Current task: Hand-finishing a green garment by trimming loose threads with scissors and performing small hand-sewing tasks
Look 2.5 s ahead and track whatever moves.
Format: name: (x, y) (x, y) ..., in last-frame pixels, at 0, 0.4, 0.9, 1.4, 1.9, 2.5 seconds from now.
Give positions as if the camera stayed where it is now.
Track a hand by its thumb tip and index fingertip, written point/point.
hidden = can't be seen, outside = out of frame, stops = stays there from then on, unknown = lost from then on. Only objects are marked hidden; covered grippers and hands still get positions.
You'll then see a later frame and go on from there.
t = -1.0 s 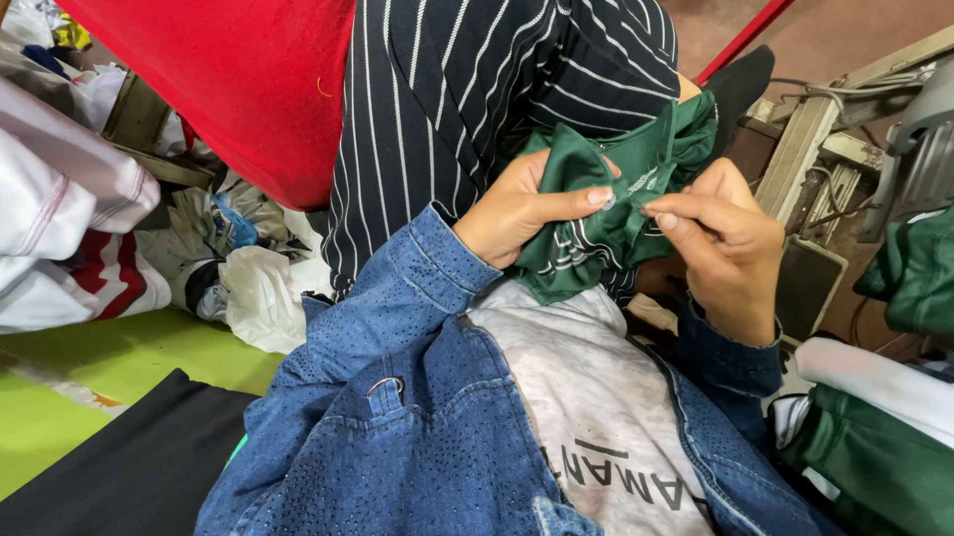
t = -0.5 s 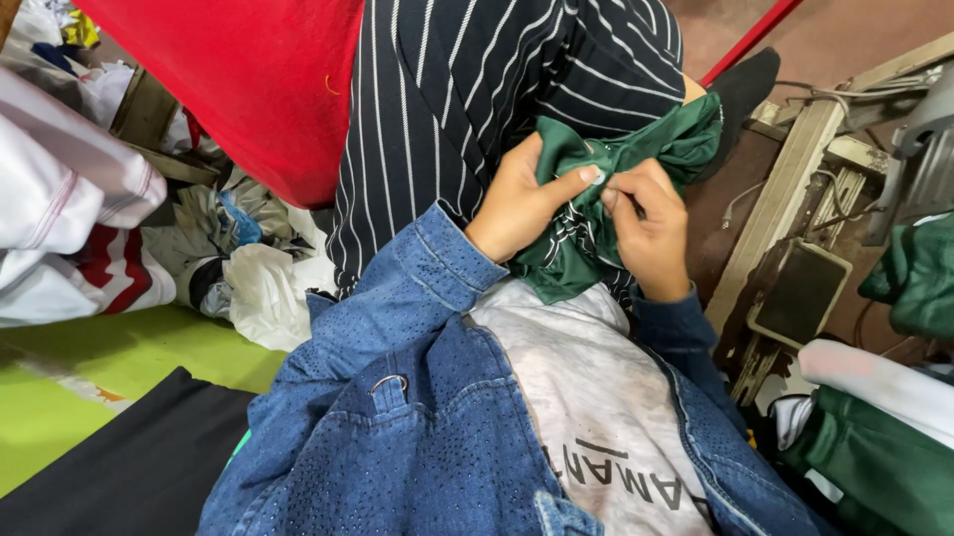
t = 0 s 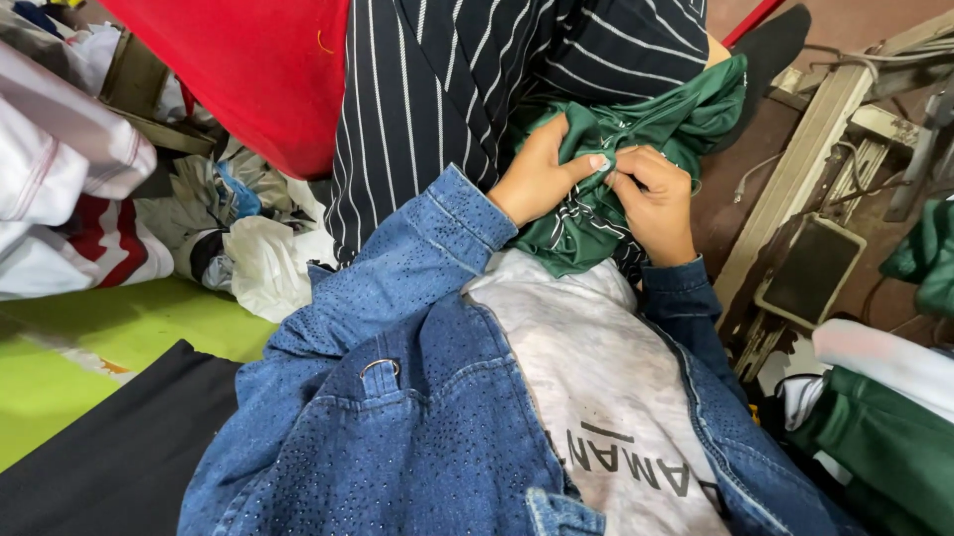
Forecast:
left hand: (601, 157)/(600, 130) (600, 155)/(601, 126) (603, 159)/(595, 120) (601, 159)/(584, 120) (612, 172)/(606, 140) (613, 156)/(588, 138)
right hand: (603, 168)/(604, 175) (599, 168)/(601, 173) (599, 173)/(603, 173) (617, 169)/(617, 176) (618, 181)/(621, 167) (622, 170)/(619, 162)

